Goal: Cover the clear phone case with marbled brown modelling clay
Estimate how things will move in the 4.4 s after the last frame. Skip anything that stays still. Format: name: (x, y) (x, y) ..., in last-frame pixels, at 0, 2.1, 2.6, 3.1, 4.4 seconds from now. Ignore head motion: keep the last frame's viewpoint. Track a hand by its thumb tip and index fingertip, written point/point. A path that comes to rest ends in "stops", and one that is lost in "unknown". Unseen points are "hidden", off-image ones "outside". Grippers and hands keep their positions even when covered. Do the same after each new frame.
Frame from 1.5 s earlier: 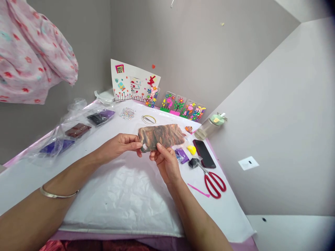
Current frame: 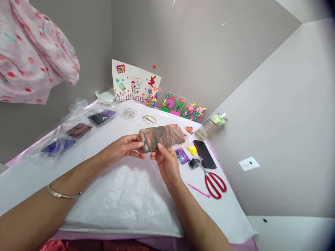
right hand: (158, 143)/(155, 147) (161, 139)/(158, 144) (164, 140)/(164, 144) (165, 142)/(166, 146) (160, 141)/(158, 143)

